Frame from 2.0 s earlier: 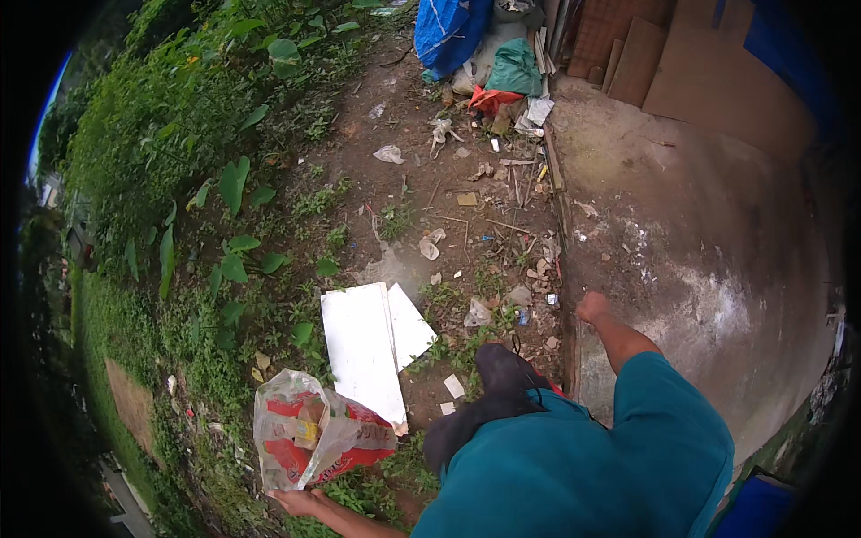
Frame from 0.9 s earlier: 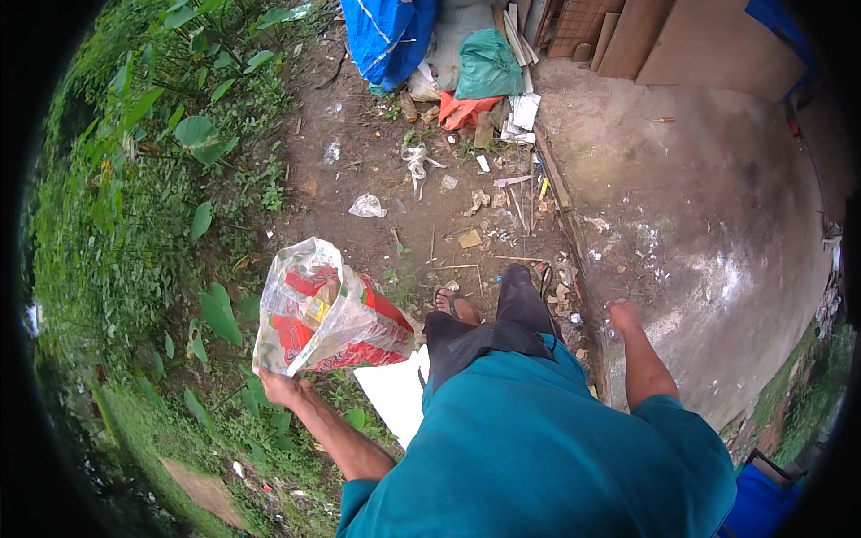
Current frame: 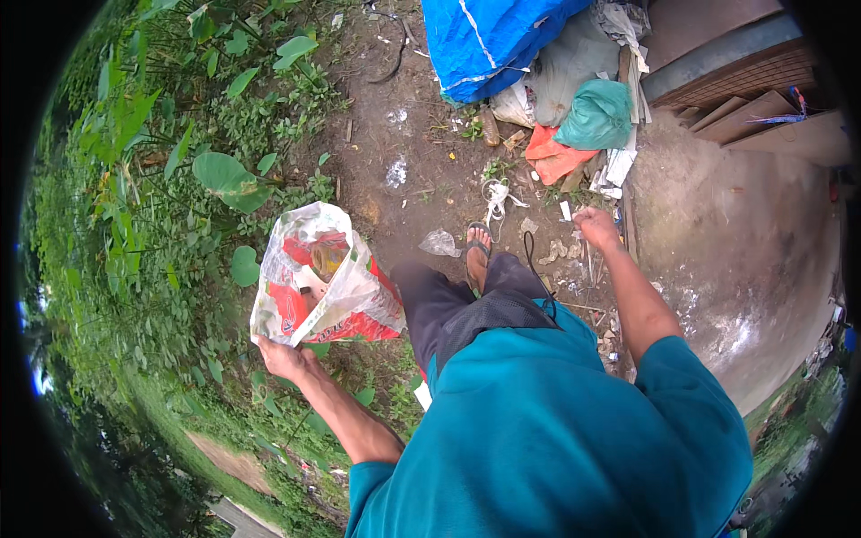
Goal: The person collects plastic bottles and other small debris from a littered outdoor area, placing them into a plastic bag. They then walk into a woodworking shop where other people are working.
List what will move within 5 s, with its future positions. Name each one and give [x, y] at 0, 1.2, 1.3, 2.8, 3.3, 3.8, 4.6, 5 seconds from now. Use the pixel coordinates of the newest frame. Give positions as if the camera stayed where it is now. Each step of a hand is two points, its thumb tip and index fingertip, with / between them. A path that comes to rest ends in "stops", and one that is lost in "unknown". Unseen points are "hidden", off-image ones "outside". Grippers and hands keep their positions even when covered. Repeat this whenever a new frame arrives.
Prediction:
red and white plastic sack: [324, 278] [417, 37] [414, 32] [452, 48] stops
clear plastic bottle: [488, 126] [488, 126] [488, 126] [391, 100] [318, 152] [296, 163] [266, 139] [267, 139]
small white bottle cap: hidden [482, 104] [482, 104] [350, 86] [277, 163] [249, 181] [219, 157] hidden
left hand: [254, 339]/[265, 332] [405, 27]/[393, 23] [413, 22]/[399, 17] [326, 31]/[314, 25] [227, 144]/[219, 140] [202, 161]/[219, 188] [187, 120]/[190, 138] [189, 116]/[193, 147]
right hand: [575, 223]/[577, 228] [483, 156]/[498, 156] [482, 154]/[497, 153] [391, 105]/[384, 77] [301, 146]/[281, 125] [279, 142]/[258, 129] [263, 96]/[236, 87] [264, 93]/[238, 83]

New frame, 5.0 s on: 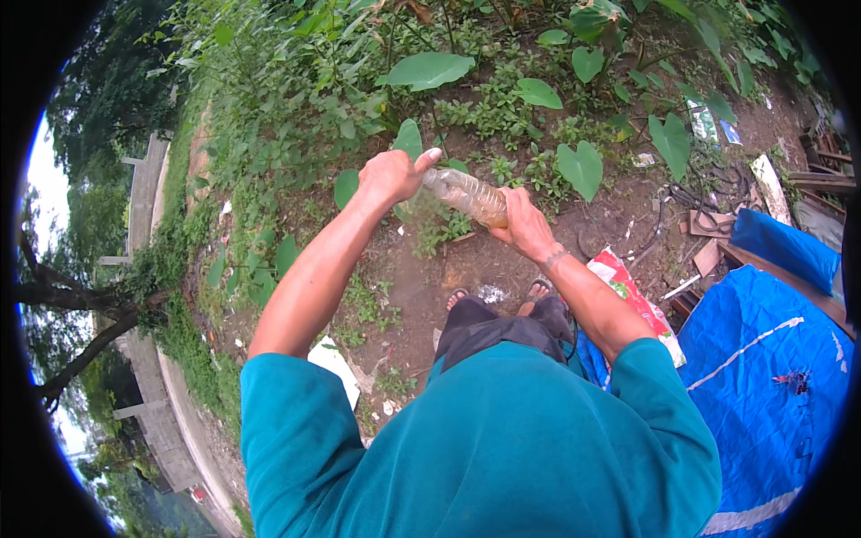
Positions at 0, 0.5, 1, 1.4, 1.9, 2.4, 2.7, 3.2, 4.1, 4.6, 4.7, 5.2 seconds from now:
clear plastic bottle: [468, 196] [489, 193] [526, 167] [503, 100] [506, 81] [515, 79] [515, 77] [520, 73] [514, 70] [532, 79] [536, 83] [533, 99]
left hand: [433, 157]/[403, 178] [441, 175]/[455, 155] [393, 278]/[368, 256] [458, 459]/[456, 460] [426, 448]/[424, 445] [410, 440]/[407, 437] [408, 437]/[403, 434] [400, 429]/[398, 426] [387, 417]/[382, 414] [371, 408]/[372, 406] [367, 406]/[369, 404] [361, 391]/[355, 385]
right hand: [497, 230]/[502, 188] [513, 226]/[520, 187] [527, 187]/[539, 168] [500, 98]/[501, 88] [496, 76]/[496, 61] [503, 74]/[505, 60] [504, 75]/[506, 59] [509, 74]/[508, 55] [495, 60]/[503, 55] [517, 72]/[520, 62] [520, 72]/[524, 63] [509, 100]/[523, 104]

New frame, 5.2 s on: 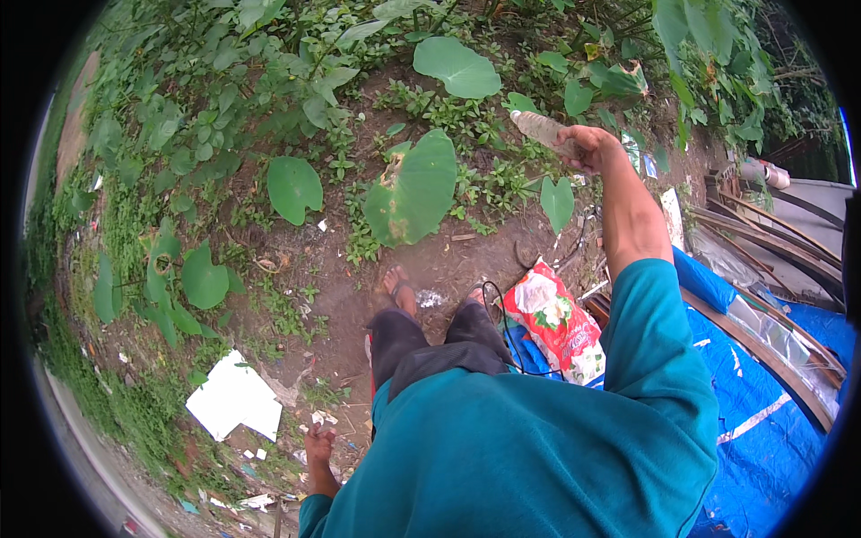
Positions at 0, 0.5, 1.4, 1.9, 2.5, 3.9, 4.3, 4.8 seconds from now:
red and white plastic sack: [556, 323] [556, 323] [556, 323] [564, 330] [587, 339] hidden [585, 402] [585, 402]
clear plastic bottle: [542, 130] [548, 195] [587, 370] hidden hidden hidden hidden hidden
left hand: [333, 431]/[318, 422] [278, 353]/[266, 336] [399, 235]/[394, 200] [361, 289]/[342, 252] [349, 379]/[322, 358] [437, 462]/[442, 457] [456, 431]/[462, 430] [449, 460]/[457, 456]
right hand: [556, 148]/[562, 152] [533, 210]/[541, 223] [582, 379]/[584, 381] [587, 362]/[583, 367] [623, 357]/[622, 359] [285, 310]/[292, 279] [257, 308]/[262, 291] [257, 435]/[239, 416]

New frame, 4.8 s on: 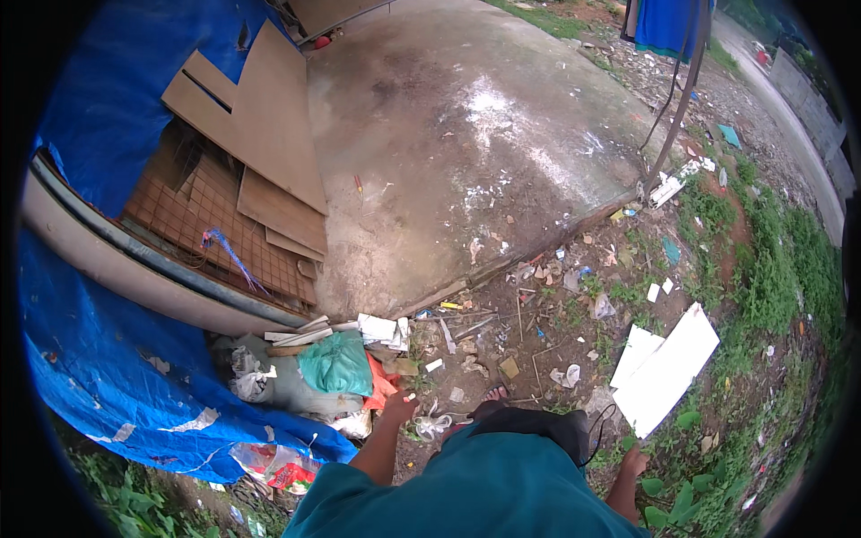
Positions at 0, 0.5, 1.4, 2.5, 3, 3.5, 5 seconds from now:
left hand: [415, 405]/[406, 398] [436, 368]/[423, 365] [455, 178]/[451, 178] [472, 107]/[466, 110] [476, 55]/[475, 57] [497, 10]/[496, 12] outside
right hand: [636, 443]/[646, 458] [641, 369]/[661, 385] [638, 244]/[639, 258] [620, 82]/[629, 92] [594, 53]/[602, 63] [576, 53]/[583, 62] [557, 23]/[559, 26]

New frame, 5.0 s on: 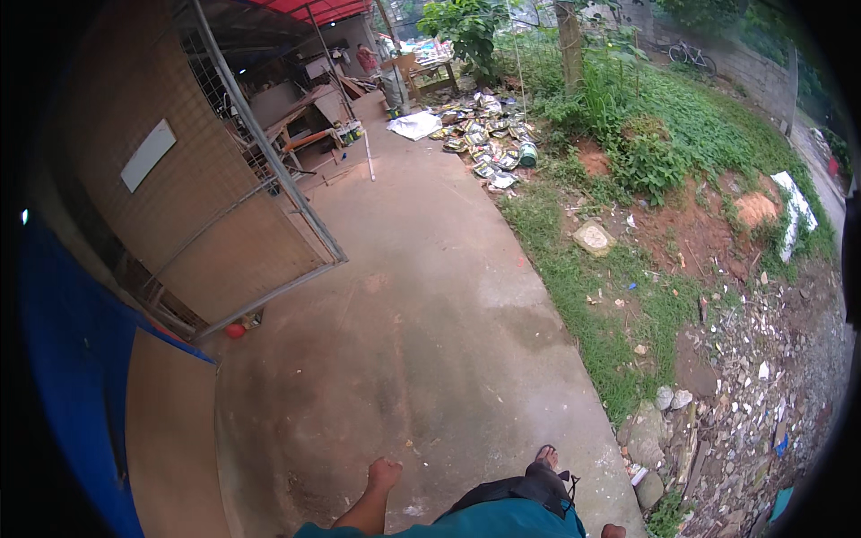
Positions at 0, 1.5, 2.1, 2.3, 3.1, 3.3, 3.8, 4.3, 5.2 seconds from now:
left hand: [402, 465]/[393, 468] [410, 290]/[410, 296] [408, 237]/[409, 241] [387, 212]/[387, 216] [412, 196]/[414, 197] [418, 183]/[420, 185] [371, 156]/[372, 159] [371, 142]/[371, 146] [363, 127]/[362, 128]
right hand: [612, 522]/[613, 524] [565, 223]/[581, 228] [555, 229]/[565, 237] [538, 207]/[548, 215] [478, 129]/[485, 130] [462, 120]/[468, 121] [452, 119]/[457, 120] [442, 117]/[451, 119] [426, 133]/[433, 136]

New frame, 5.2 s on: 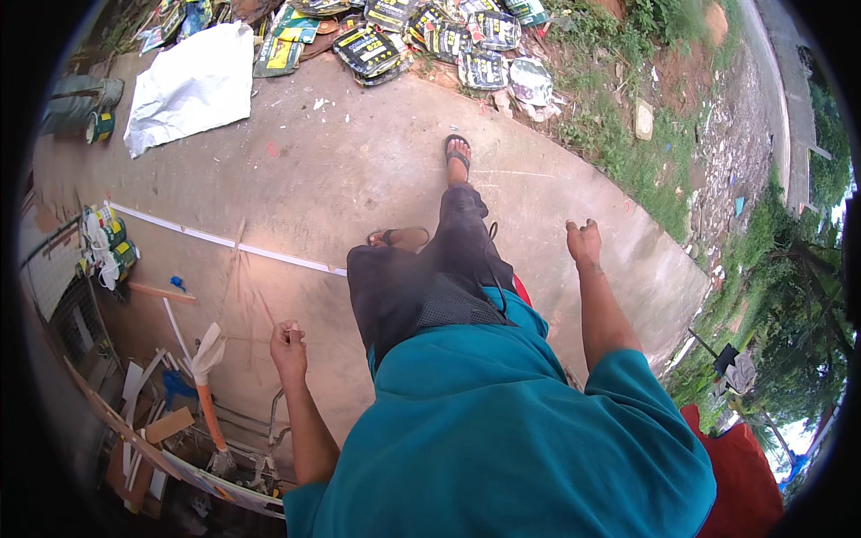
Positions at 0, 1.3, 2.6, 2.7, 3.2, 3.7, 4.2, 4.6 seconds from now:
small silver metal piece: hidden [450, 132] [602, 38] [604, 32] [520, 16] [485, 50] [473, 85] [484, 87]
left hand: [296, 325]/[295, 325] [454, 138]/[449, 129] [602, 58]/[596, 15] [597, 54]/[598, 11] [531, 28]/outside [468, 52]/[467, 49] [462, 93]/[453, 78] [470, 95]/[459, 85]
right hand: [569, 221]/[590, 220] [565, 184]/[582, 171] [657, 50]/[623, 14] [644, 34]/[606, 1] [560, 9]/outside [529, 52]/outside [508, 73]/[481, 26] [511, 73]/[473, 50]

